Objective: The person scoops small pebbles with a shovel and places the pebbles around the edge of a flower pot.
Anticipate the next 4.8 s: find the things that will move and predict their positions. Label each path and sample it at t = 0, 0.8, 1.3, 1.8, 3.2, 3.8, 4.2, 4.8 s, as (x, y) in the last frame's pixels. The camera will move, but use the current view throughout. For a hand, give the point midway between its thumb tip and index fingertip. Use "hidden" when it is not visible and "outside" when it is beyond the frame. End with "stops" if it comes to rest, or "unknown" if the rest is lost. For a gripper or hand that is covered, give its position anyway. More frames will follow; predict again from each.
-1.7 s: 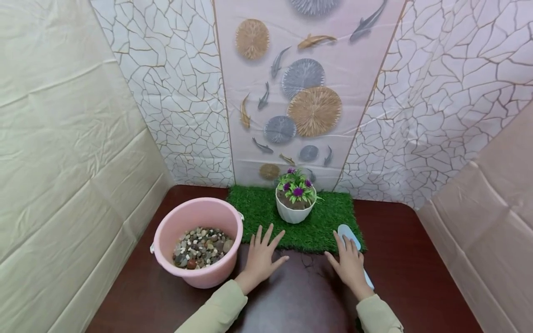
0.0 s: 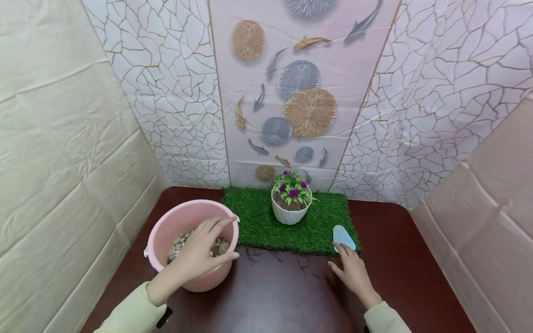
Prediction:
pink plastic bucket: (193, 244) (193, 244) (193, 244) (193, 244) (194, 244) (202, 247) (207, 248) (219, 250)
left hand: (244, 234) (191, 217) (170, 207) (170, 206) (174, 212) (179, 214) (185, 216) (197, 217)
right hand: (335, 250) (341, 254) (344, 255) (349, 255) (354, 256) (355, 256) (356, 257) (359, 258)

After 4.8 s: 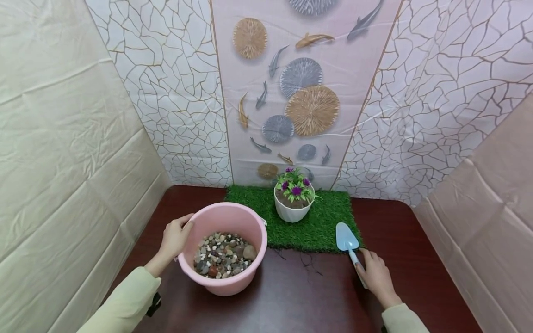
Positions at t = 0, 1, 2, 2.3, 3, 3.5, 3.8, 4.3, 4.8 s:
pink plastic bucket: (223, 248) (238, 250) (261, 255) (268, 257) (285, 263) (293, 265) stops
light blue shovel: (350, 246) (350, 246) (350, 247) (350, 247) (350, 247) (350, 246) (351, 245) (351, 238) (347, 229)
left hand: (201, 215) (214, 217) (238, 219) (246, 220) (262, 222) (272, 222) stops
right hand: (362, 255) (361, 260) (360, 266) (360, 264) (361, 264) (364, 261) (366, 257) (366, 249) (364, 239)

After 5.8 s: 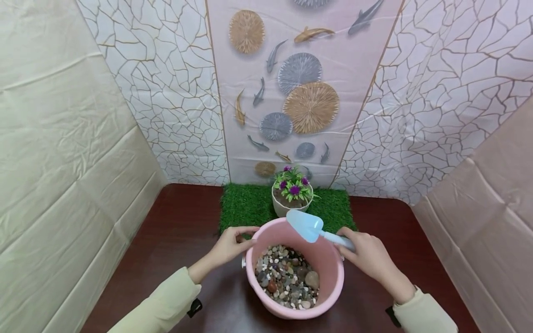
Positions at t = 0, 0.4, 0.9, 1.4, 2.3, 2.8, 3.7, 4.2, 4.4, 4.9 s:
light blue shovel: (320, 233) (307, 245) (302, 253) (299, 255) (301, 259) (302, 259) (299, 259) (292, 264) stops
left hand: (264, 233) (262, 235) (258, 239) (260, 241) (254, 239) (259, 236) stops
right hand: (340, 240) (330, 249) (326, 255) (322, 255) (323, 258) (324, 258) (316, 256) (309, 261) (308, 260) (313, 257)

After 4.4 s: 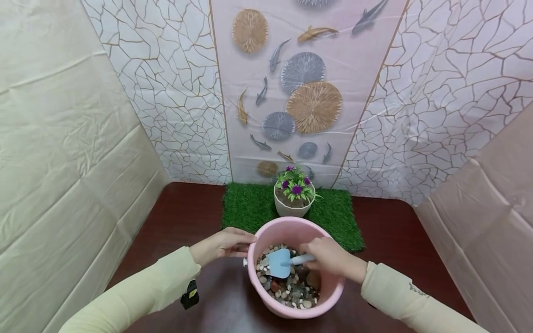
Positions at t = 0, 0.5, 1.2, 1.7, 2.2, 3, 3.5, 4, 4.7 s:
light blue shovel: (291, 262) (293, 260) (298, 255) (301, 251) (309, 246) (326, 232) (333, 226) (343, 222) (343, 217)
scoop of small pebbles: (265, 265) (264, 263) (268, 256) (271, 251) (278, 244) (296, 228) (304, 220) (314, 215) (317, 210)
right hand: (309, 260) (315, 257) (318, 256) (323, 252) (333, 246) (348, 235) (355, 229) (363, 226) (362, 221)

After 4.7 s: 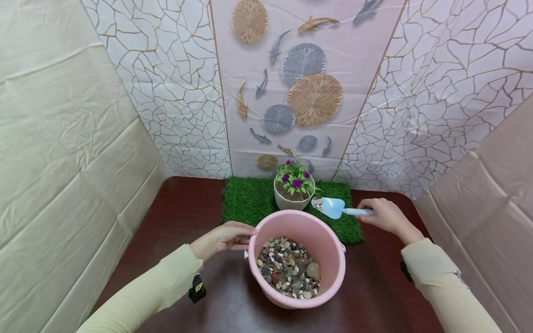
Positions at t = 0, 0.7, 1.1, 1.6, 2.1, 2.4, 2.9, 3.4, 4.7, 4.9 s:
light blue shovel: (343, 210) (337, 204) (334, 196) (332, 191) (331, 187) (333, 188) (339, 190) (342, 194) (331, 201) (325, 205)
scoop of small pebbles: (317, 203) (314, 198) (313, 193) hidden hidden hidden hidden hidden hidden hidden
right hand: (361, 215) (353, 208) (350, 199) (346, 191) (344, 189) (346, 189) (354, 192) (358, 194) (352, 204) (345, 207)

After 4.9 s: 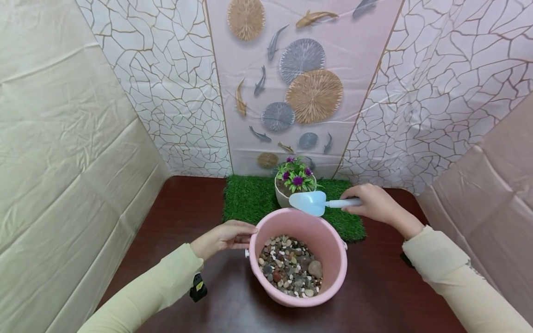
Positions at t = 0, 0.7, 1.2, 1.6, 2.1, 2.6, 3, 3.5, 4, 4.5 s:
light blue shovel: (326, 203) (312, 228) (309, 240) (306, 246) (294, 256) (297, 252) (295, 251) (297, 247) (303, 240) (307, 234)
scoop of small pebbles: hidden hidden hidden hidden (271, 257) (272, 255) (270, 255) (271, 249) (275, 242) (277, 236)
right hand: (346, 205) (330, 228) (326, 239) (320, 246) (311, 254) (313, 249) (313, 247) (315, 244) (322, 239) (325, 234)

